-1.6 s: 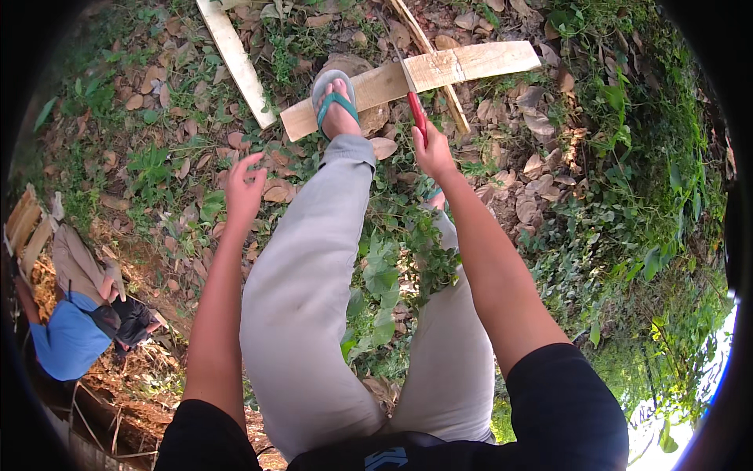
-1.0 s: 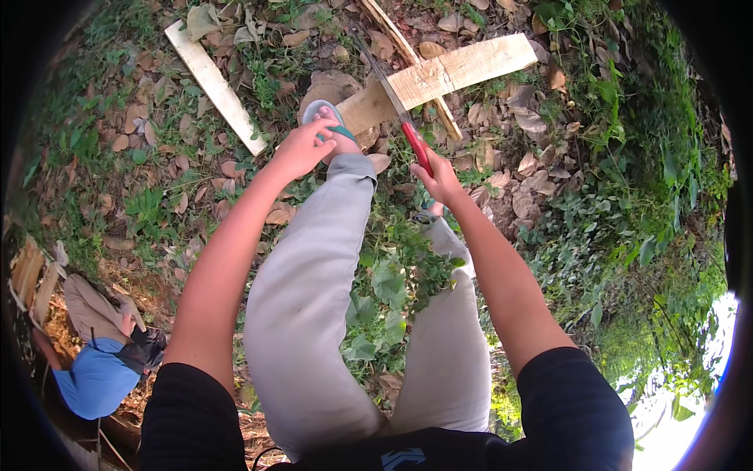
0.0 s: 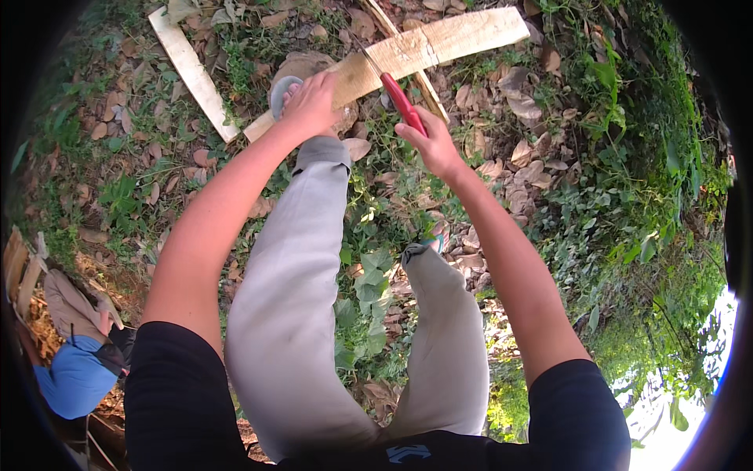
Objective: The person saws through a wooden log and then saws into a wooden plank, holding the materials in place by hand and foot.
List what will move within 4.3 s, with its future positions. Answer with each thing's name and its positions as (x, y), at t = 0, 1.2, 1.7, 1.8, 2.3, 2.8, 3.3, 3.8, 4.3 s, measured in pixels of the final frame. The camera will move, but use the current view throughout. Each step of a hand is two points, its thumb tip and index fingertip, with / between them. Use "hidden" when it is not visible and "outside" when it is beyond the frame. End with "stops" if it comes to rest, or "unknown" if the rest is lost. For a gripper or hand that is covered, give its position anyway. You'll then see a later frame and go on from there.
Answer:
hand saw with red handle and blue blade: (382, 74) (387, 87) (381, 75) (390, 72) (398, 69) outside (368, 12) stops
short pale wooden plank: (191, 73) (191, 73) (191, 73) (191, 73) (204, 78) (201, 75) (179, 85) (194, 104) (413, 87)
left hand: (338, 110)/(334, 72) (371, 116)/(366, 116) (225, 117)/(214, 116) (230, 122)/(216, 120) (235, 120)/(212, 124) (238, 119)/(208, 117) (199, 128)/(194, 126) (189, 175)/(209, 162) (223, 233)/(225, 218)
right hand: (398, 128)/(404, 124) (397, 141)/(408, 139) (406, 141)/(416, 141) (415, 144)/(424, 143) (427, 145)/(434, 145) (382, 30)/(395, 28) (285, 61)/(304, 40) (204, 136)/(232, 104) (502, 232)/(534, 181)

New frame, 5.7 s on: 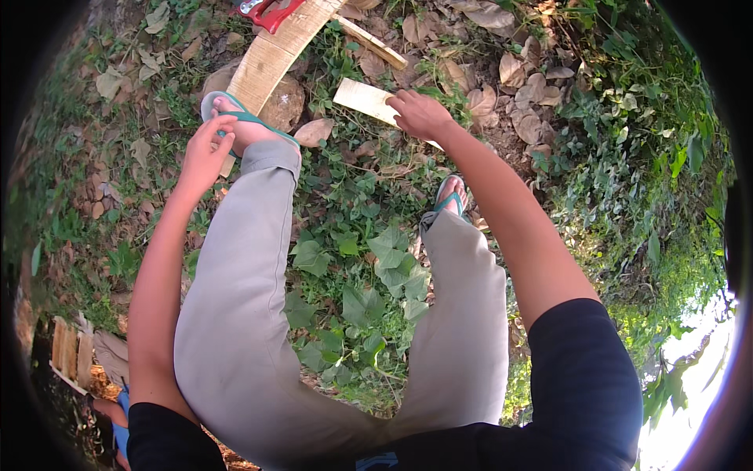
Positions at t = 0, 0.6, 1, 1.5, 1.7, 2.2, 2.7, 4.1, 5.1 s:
short pale wooden plank: (382, 107) (402, 118) stops
left hand: (231, 136)/(234, 119) (224, 112)/(221, 99) (247, 106)/(240, 80) (254, 102)/(239, 91) (252, 106)/(238, 94) (254, 108)/(242, 98) (254, 103)/(244, 94) (265, 120)/(250, 97) (251, 115)/(242, 89)
right hand: (398, 117)/(391, 102) (418, 61)/(416, 55) outside outside outside outside outside outside outside

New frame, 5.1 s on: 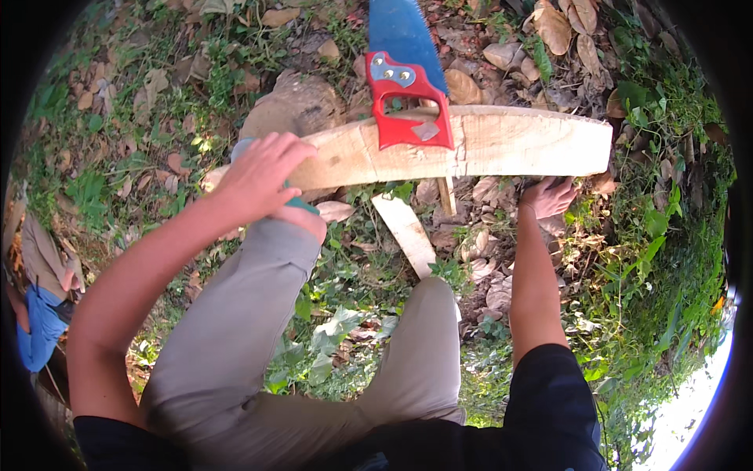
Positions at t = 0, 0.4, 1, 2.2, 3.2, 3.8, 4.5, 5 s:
hand saw with red handle and blue blade: (404, 61) (404, 61) (404, 61) (392, 166) (392, 35) (449, 96) (413, 224) (386, 202)
left hand: (293, 185)/(302, 152) (213, 200)/(211, 172) (326, 175)/(330, 144) (339, 176)/(334, 116) (334, 169)/(321, 109) (332, 164)/(316, 106) (334, 170)/(317, 111) (334, 169)/(315, 115)
right hand: (556, 170)/(577, 173) (552, 165)/(574, 162) (542, 194)/(566, 182) (402, 290)/(404, 275) (442, 152)/(430, 103) (406, 182)/(433, 165) (416, 297)/(423, 286) (401, 314)/(407, 303)

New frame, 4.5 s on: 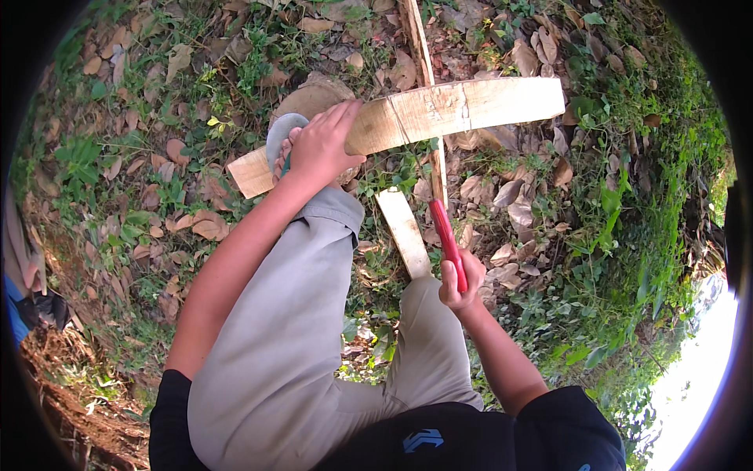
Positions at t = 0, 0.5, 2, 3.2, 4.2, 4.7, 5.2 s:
hand saw with red handle and blue blade: (434, 198) (421, 170) (421, 156) (401, 109) (407, 125) (409, 146) (414, 126)
right hand: (442, 259)/(445, 252) (440, 266)/(440, 260) (427, 220)/(430, 227) (412, 149)/(420, 179) (419, 181)/(424, 194) (413, 196)/(416, 198) (421, 183)/(420, 195)

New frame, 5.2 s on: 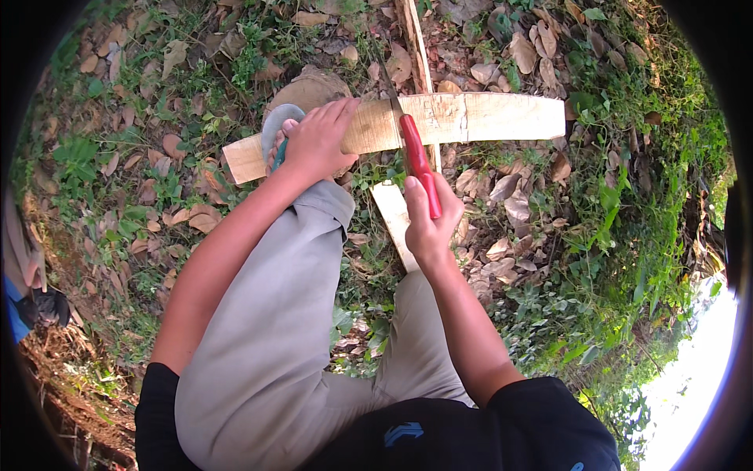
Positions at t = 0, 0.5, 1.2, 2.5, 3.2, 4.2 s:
hand saw with red handle and blue blade: (405, 120) (398, 96) (443, 100) (411, 169) (416, 127) hidden
left hand: (353, 153)/(356, 98) (354, 152)/(354, 101) (353, 153)/(355, 98) (225, 206)/(214, 186) (241, 265)/(236, 249) (210, 465)/(216, 453)
right hand: (411, 178)/(411, 190) (418, 139)/(410, 155) (477, 192)/(456, 200) (416, 216)/(416, 221) (429, 170)/(429, 180) (727, 216)/(711, 198)

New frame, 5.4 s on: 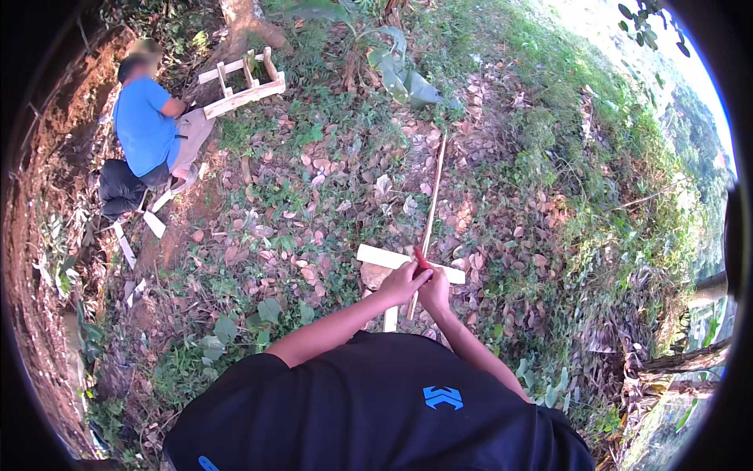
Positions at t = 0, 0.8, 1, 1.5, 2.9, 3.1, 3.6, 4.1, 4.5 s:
hand saw with red handle and blue blade: (420, 259) (338, 297) (343, 297) (350, 298) (454, 299) hidden hidden hidden hidden
left hand: (429, 271)/(419, 268) (345, 300)/(340, 303) (348, 303)/(342, 306) (355, 305)/(350, 303) (464, 310)/(466, 299) (522, 322)/(511, 321) (540, 357)/(517, 359) stops
right hand: (419, 275)/(418, 266) (441, 363)/(442, 360) (443, 364)/(446, 365) (466, 366)/(471, 377) (443, 303)/(449, 302) (438, 322)/(443, 315) (445, 332)/(446, 324) stops

